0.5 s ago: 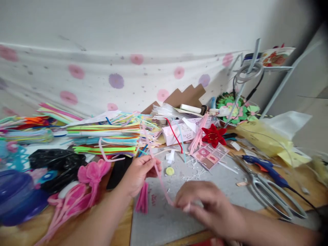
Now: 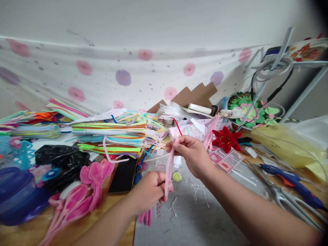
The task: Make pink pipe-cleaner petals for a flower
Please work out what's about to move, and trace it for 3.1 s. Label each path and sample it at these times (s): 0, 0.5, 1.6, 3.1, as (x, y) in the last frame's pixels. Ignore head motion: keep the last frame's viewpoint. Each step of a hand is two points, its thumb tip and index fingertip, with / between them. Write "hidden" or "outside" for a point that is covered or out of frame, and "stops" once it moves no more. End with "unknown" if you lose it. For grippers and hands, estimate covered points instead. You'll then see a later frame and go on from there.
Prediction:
light pink pipe cleaner: (169, 171) (169, 155) (169, 158) (133, 161)
left hand: (173, 186)/(171, 193) (163, 167)/(163, 164) (163, 169)/(162, 181) (134, 142)/(138, 146)
right hand: (172, 144)/(175, 146) (180, 138)/(183, 133) (182, 139)/(184, 135) (161, 181)/(157, 186)

